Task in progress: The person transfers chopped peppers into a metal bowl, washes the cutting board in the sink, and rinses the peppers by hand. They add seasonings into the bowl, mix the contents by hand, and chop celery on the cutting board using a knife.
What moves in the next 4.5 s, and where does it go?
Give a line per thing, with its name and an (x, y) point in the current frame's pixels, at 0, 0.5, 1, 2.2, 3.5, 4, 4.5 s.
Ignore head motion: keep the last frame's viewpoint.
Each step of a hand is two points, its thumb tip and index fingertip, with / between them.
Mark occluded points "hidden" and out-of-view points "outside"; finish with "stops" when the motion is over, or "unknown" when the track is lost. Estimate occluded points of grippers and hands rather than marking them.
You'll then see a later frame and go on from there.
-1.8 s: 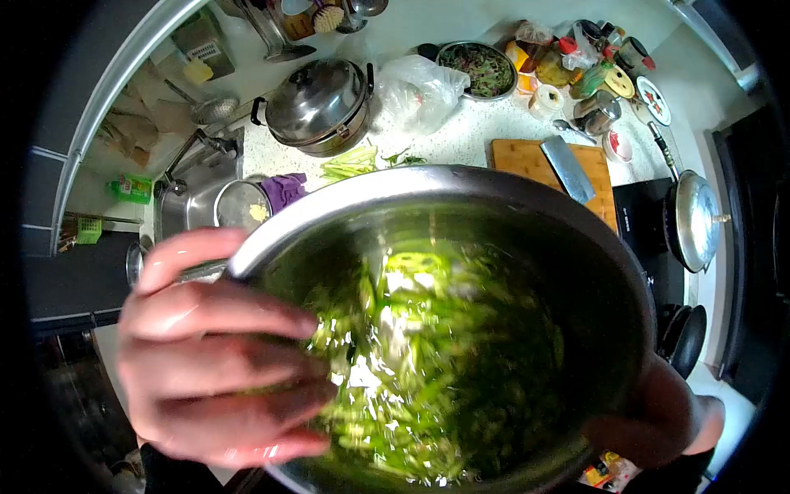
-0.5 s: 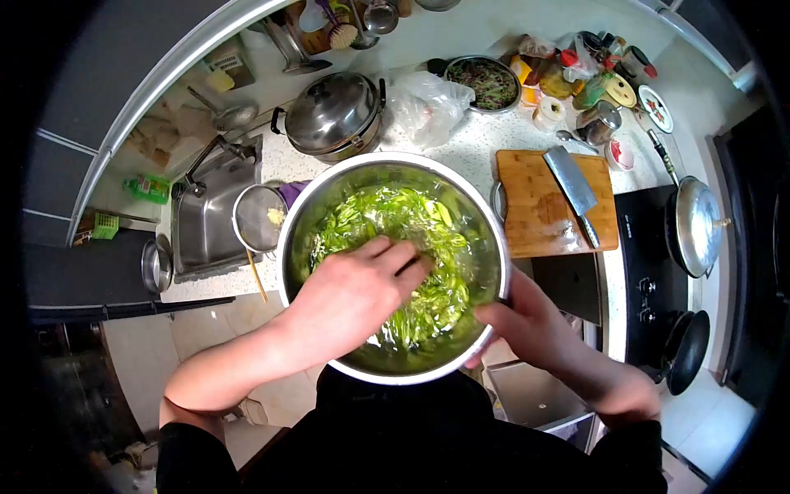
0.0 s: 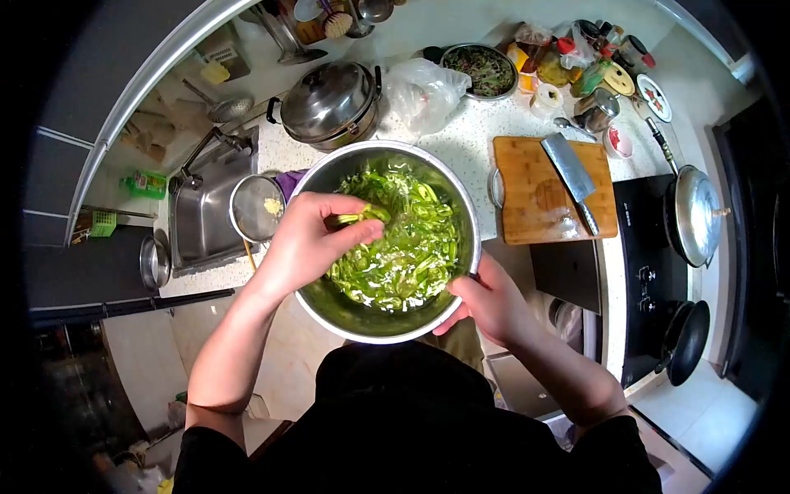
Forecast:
steel mixing bowl: (383, 242) (369, 254) (375, 249) (218, 305) (213, 262) (204, 257) (208, 254)
chopped green peppers: (393, 245) (382, 251) (388, 253) (209, 310) (212, 262) (206, 259) (210, 257)
pair of wooden chopsticks: (251, 256) (251, 256) (251, 256) (251, 256) (251, 256) (251, 256) (205, 239)
round mesh strainer with minced garlic: (258, 207) (258, 207) (258, 207) (258, 207) (258, 207) (270, 191) (277, 179)
left hand: (375, 230)/(374, 227) (414, 286)/(432, 234) (352, 290)/(359, 257) (205, 322)/(189, 294) (196, 268)/(200, 269) (184, 265)/(187, 264) (189, 264)/(191, 262)
right hand: (451, 283)/(436, 249) (438, 295)/(423, 261) (434, 286)/(425, 252) (229, 329)/(231, 319) (219, 273)/(226, 262) (276, 220)/(270, 224) (250, 263)/(255, 260)

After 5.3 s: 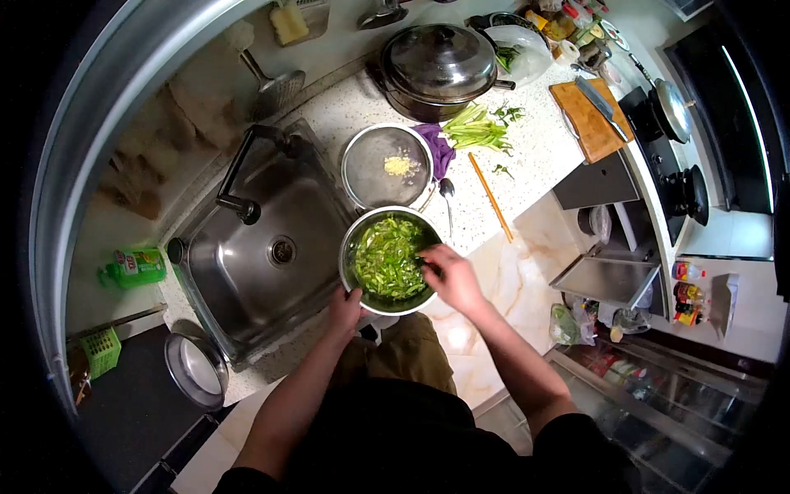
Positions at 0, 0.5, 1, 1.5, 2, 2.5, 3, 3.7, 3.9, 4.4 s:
chopped green peppers: (390, 258) (387, 263) (397, 256) (387, 258) (382, 248) (385, 253) (403, 244) (414, 248) (412, 248) (403, 250)
left hand: (357, 287)/(358, 285) (359, 271)/(348, 241) (386, 257)/(374, 233) (367, 235)/(387, 237) (364, 240)/(385, 235) (374, 236)/(394, 232) (359, 238)/(380, 239) (356, 228)/(375, 227) (359, 229)/(377, 223) (361, 236)/(377, 231)
right hand: (428, 272)/(424, 257) (398, 264)/(385, 240) (406, 261)/(405, 236) (405, 268)/(400, 241) (384, 279)/(380, 268) (400, 237)/(391, 226) (372, 260)/(371, 248) (368, 250)/(371, 243) stops

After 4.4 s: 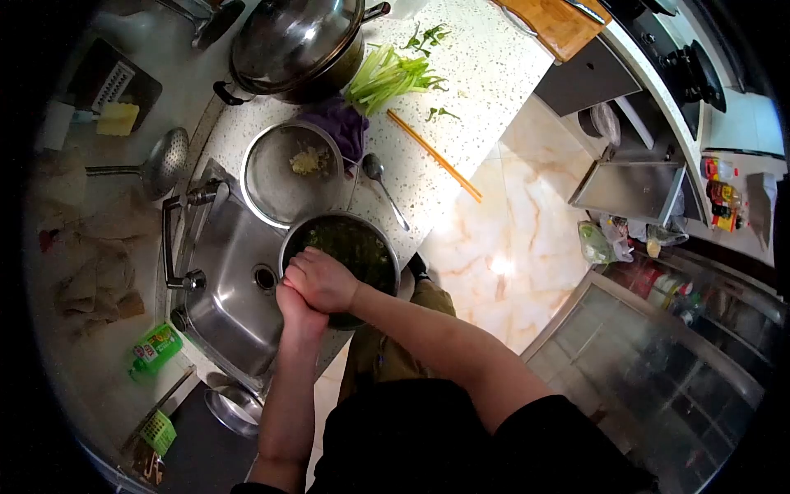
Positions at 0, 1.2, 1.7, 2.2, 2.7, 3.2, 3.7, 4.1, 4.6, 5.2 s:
chopped green peppers: (349, 257) (344, 264) (308, 276) (346, 217) (449, 141) (428, 141) stops
pair of wooden chopsticks: (434, 156) (434, 156) (415, 140) (434, 97) (465, 92) stops
left hand: (291, 268)/(306, 255) (271, 269)/(277, 256) (283, 276)/(281, 272) (327, 198)/(336, 188) (445, 116)/(443, 115) (383, 163)/(382, 163) (335, 293)/(318, 258) (339, 268)/(341, 269) (303, 265)/(314, 263) (295, 260)/(312, 248)
right hand: (290, 284)/(295, 279) (254, 296)/(256, 286) (418, 195)/(424, 187) (475, 106)/(475, 99) (466, 143)/(465, 130) (461, 150)/(450, 135) (343, 267)/(328, 245) (340, 276)/(344, 271) (320, 326)/(302, 302) (296, 285)/(287, 272)

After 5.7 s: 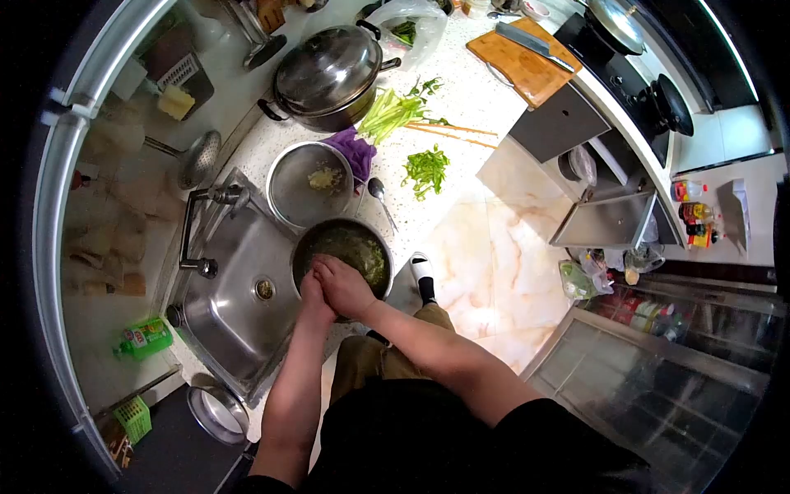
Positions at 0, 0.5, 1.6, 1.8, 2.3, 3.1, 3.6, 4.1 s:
left hand: (316, 263)/(328, 257) (370, 176)/(380, 181) (327, 273)/(326, 248) (328, 280)/(320, 250) (333, 304)/(335, 299) (283, 283)/(283, 284) (291, 285)/(293, 285) (272, 289)/(271, 287)
right hand: (319, 284)/(313, 263) (432, 168)/(423, 159) (375, 256)/(363, 244) (342, 266)/(323, 247) (351, 291)/(343, 277) (306, 296)/(311, 281) (307, 313)/(316, 303) (301, 269)/(312, 268)

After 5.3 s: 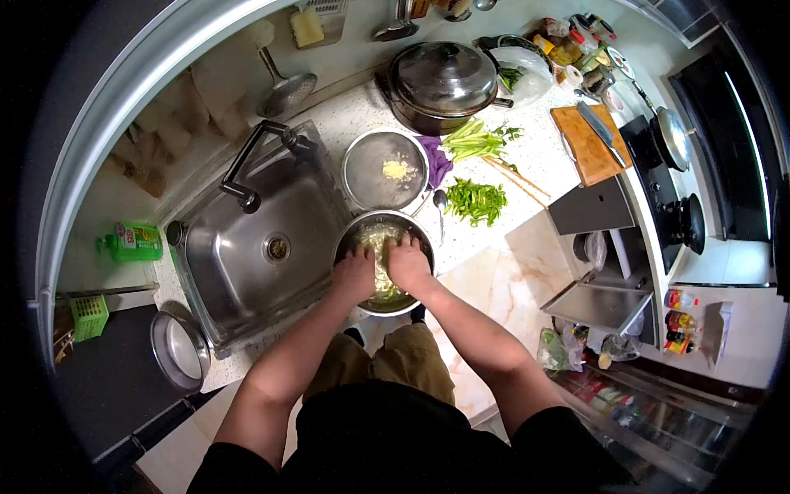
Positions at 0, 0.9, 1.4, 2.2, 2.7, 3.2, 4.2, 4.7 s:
left hand: (368, 275)/(367, 252) (356, 289)/(356, 286) (330, 274)/(326, 276) (362, 262)/(376, 236) (364, 281)/(370, 259) (365, 300)/(377, 292) (383, 251)/(384, 244) (463, 229)/(461, 224)
right hand: (397, 256)/(393, 237) (366, 291)/(360, 289) (344, 306)/(349, 292) (455, 207)/(457, 202) (400, 264)/(390, 253) (388, 300)/(390, 293) (464, 221)/(456, 214) (481, 209)/(477, 204)

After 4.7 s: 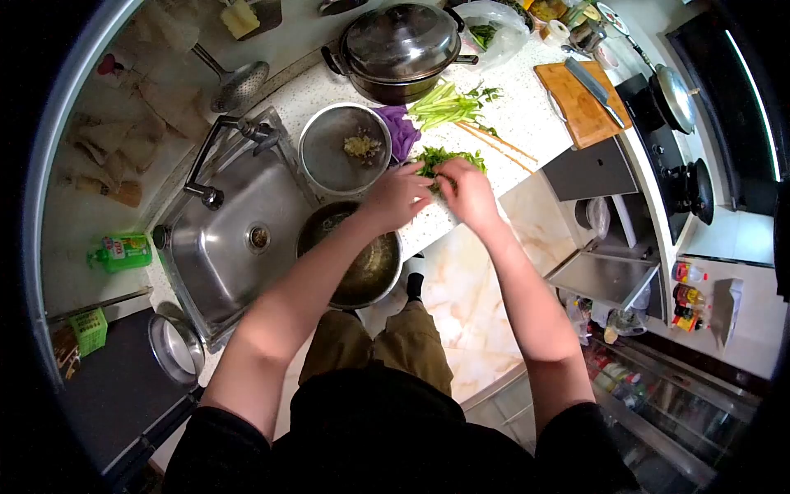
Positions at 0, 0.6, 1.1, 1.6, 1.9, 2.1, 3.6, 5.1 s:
steel mixing bowl: (352, 256) (352, 256) (352, 256) (350, 252) (325, 248) (291, 239) (210, 246) (245, 222)
left hand: (427, 204)/(426, 200) (336, 265)/(336, 263) (359, 247)/(358, 227) (339, 245)/(338, 243) (237, 249)/(235, 248) (229, 263)/(231, 261) (212, 242)/(212, 246) (236, 253)/(235, 249)
right hand: (444, 181)/(439, 176) (367, 277)/(365, 276) (415, 199)/(414, 188) (393, 258)/(395, 251) (371, 265)/(366, 257) (335, 257)/(332, 250) (259, 267)/(245, 251) (234, 197)/(233, 195)

